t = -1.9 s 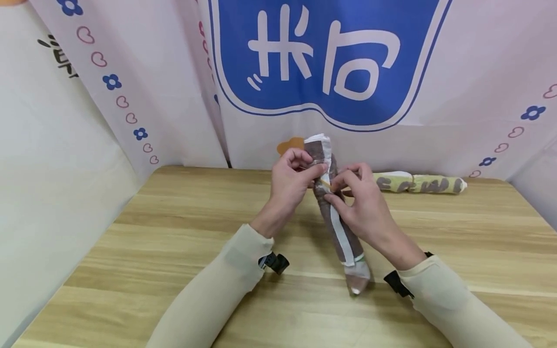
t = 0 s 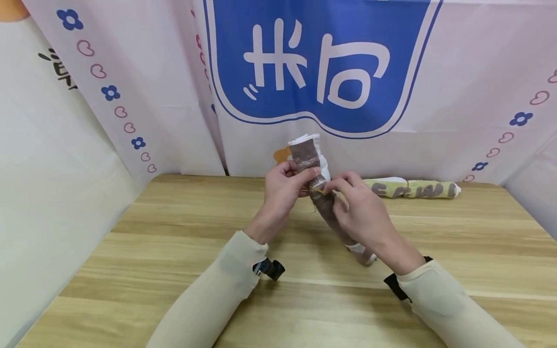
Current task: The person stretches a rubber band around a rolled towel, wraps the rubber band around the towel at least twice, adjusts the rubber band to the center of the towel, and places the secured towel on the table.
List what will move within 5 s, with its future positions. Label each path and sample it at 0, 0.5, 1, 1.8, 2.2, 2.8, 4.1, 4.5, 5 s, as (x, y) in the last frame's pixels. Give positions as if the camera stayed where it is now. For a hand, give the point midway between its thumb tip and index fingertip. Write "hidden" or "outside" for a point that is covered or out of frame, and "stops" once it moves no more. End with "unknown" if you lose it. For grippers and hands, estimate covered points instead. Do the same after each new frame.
yellow rubber band: (319, 191) (334, 185) (328, 186) (328, 190) (331, 182) (323, 188) (321, 188) (333, 184) (320, 193)

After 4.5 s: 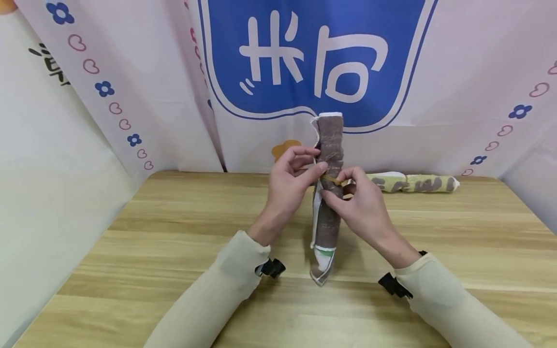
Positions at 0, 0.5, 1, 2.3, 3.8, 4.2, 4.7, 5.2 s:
rolled brown towel: (327, 197) (322, 207) (322, 209) (321, 206) (322, 201) (320, 205) (317, 203) (323, 206)
yellow rubber band: (331, 180) (318, 189) (324, 190) (318, 190) (327, 189) (321, 187) (320, 191) (324, 187)
left hand: (312, 160) (311, 166) (314, 167) (306, 167) (312, 172) (303, 169) stops
right hand: (324, 189) (315, 195) (313, 198) (311, 196) (317, 195) (315, 194) (310, 199) (320, 191)

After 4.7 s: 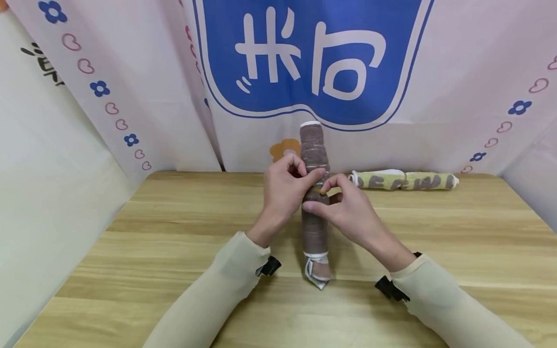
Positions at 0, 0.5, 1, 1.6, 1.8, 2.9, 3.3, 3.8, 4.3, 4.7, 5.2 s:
rolled brown towel: (315, 202) (321, 205) (320, 207) (320, 208) (320, 209) (311, 179) (316, 171) (325, 167) (329, 171) (327, 184) (326, 186)
yellow rubber band: (319, 190) (322, 186) (320, 190) (310, 195) (310, 196) (311, 176) (317, 171) (327, 168) (331, 172) (329, 185) (326, 186)
left hand: (306, 173) (304, 170) (302, 171) (304, 176) (304, 175) (290, 161) (289, 159) (290, 164) (298, 177) (296, 180) (292, 186)
right hand: (308, 198) (318, 190) (314, 194) (308, 199) (308, 199) (312, 188) (324, 184) (339, 180) (342, 179) (341, 184) (336, 187)

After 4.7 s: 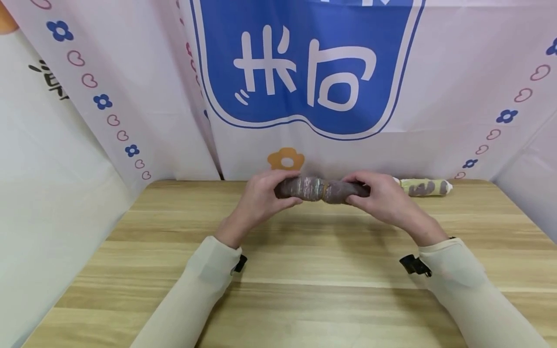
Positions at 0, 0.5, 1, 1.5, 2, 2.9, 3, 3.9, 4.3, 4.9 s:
rolled brown towel: (324, 190) (323, 193) (326, 193) (339, 192) (361, 186) (393, 189) (394, 189) (404, 199) stops
yellow rubber band: (326, 191) (323, 193) (326, 193) (340, 192) (363, 186) (396, 189) (397, 189) (407, 199) stops
left hand: (294, 188) (290, 193) (294, 192) (303, 193) (322, 186) (354, 191) (354, 191) (363, 197) (358, 199) (349, 199)
right hand: (337, 191) (333, 193) (339, 194) (356, 190) (378, 183) (409, 186) (410, 186) (419, 195) stops

